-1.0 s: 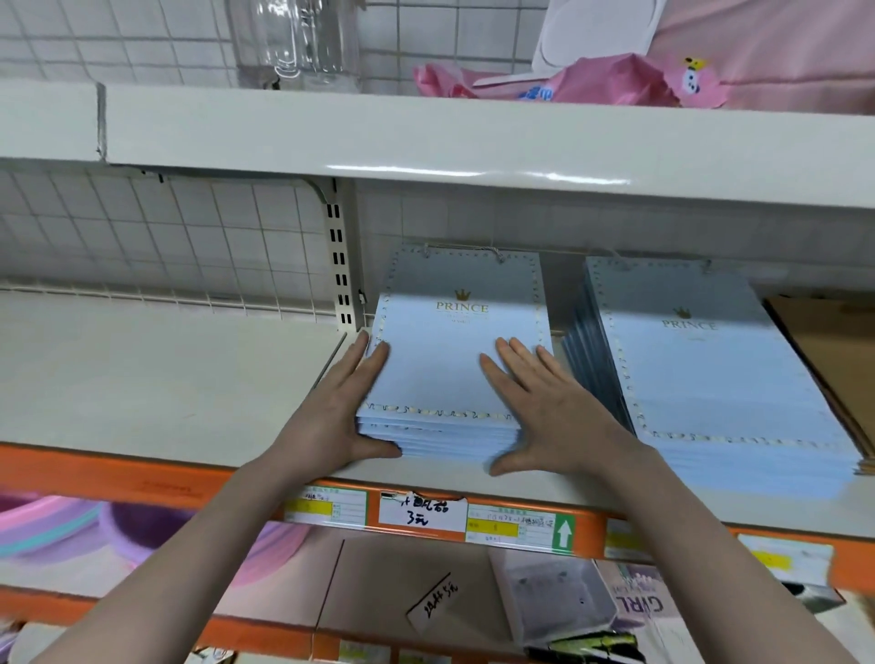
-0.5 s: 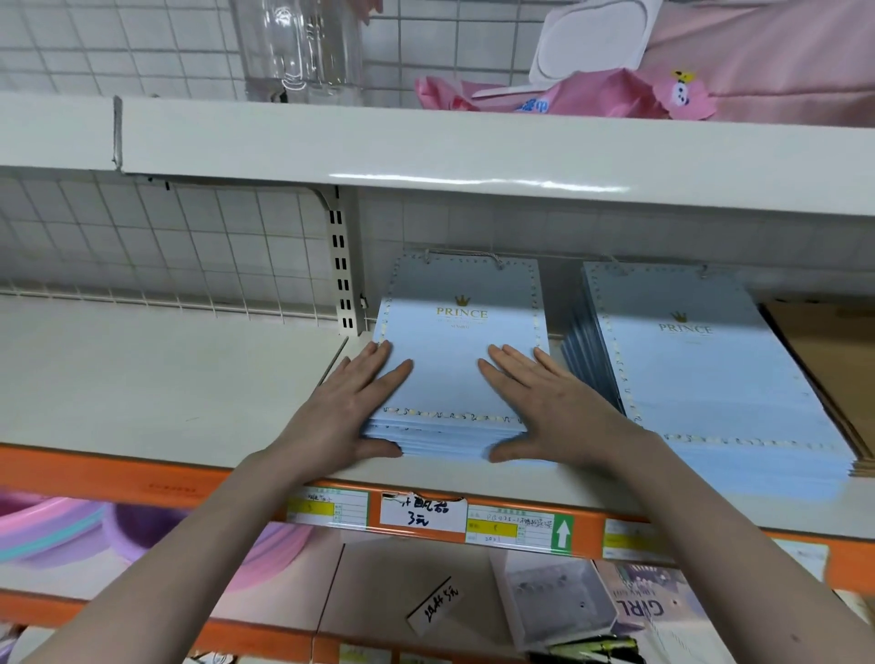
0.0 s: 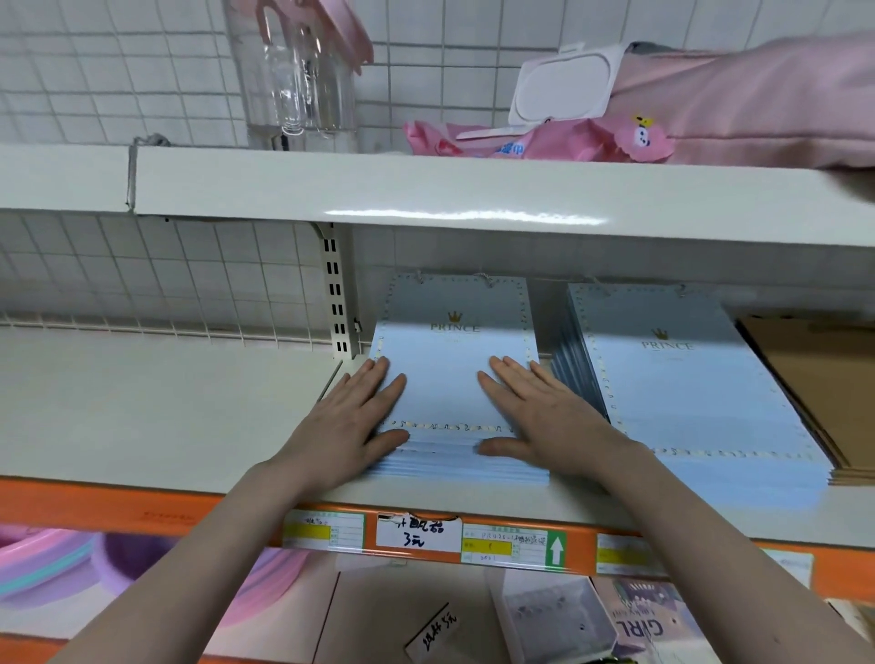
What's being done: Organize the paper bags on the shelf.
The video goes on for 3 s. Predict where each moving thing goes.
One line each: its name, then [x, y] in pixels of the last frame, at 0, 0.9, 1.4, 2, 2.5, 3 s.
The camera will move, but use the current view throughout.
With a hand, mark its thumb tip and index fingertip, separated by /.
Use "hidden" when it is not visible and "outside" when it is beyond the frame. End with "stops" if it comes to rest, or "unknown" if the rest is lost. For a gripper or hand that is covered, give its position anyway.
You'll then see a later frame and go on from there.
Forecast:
left hand: [403, 433]/[399, 364] [560, 469]/[498, 369] [669, 501]/[629, 390] [689, 489]/[638, 394] [677, 471]/[633, 387] [642, 408]/[551, 390]
right hand: [477, 448]/[474, 361] [643, 430]/[657, 402] [774, 498]/[752, 383] [771, 493]/[749, 383] [770, 471]/[748, 380] [720, 438]/[703, 358]

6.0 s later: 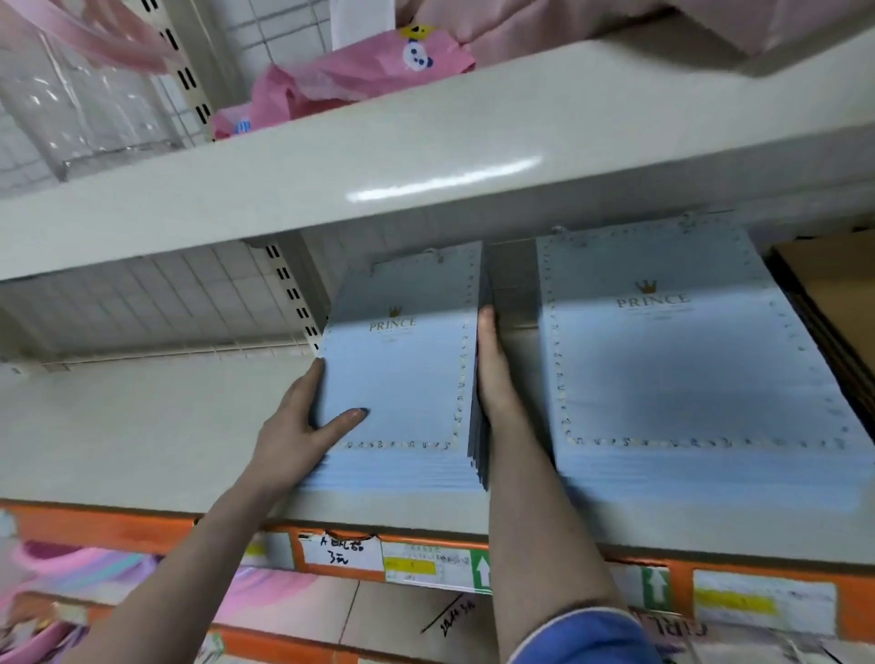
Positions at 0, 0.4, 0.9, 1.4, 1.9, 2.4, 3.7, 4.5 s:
stack of light blue PRINCE paper bags: [402, 367] [398, 367] [399, 368] [398, 368] [398, 367] [397, 368] [380, 375] [381, 374]
left hand: [361, 411]/[324, 352] [368, 416]/[322, 356] [371, 413]/[322, 353] [366, 415]/[326, 351] [367, 409]/[329, 348] [372, 409]/[334, 353] [353, 448]/[319, 379] [352, 472]/[312, 371]

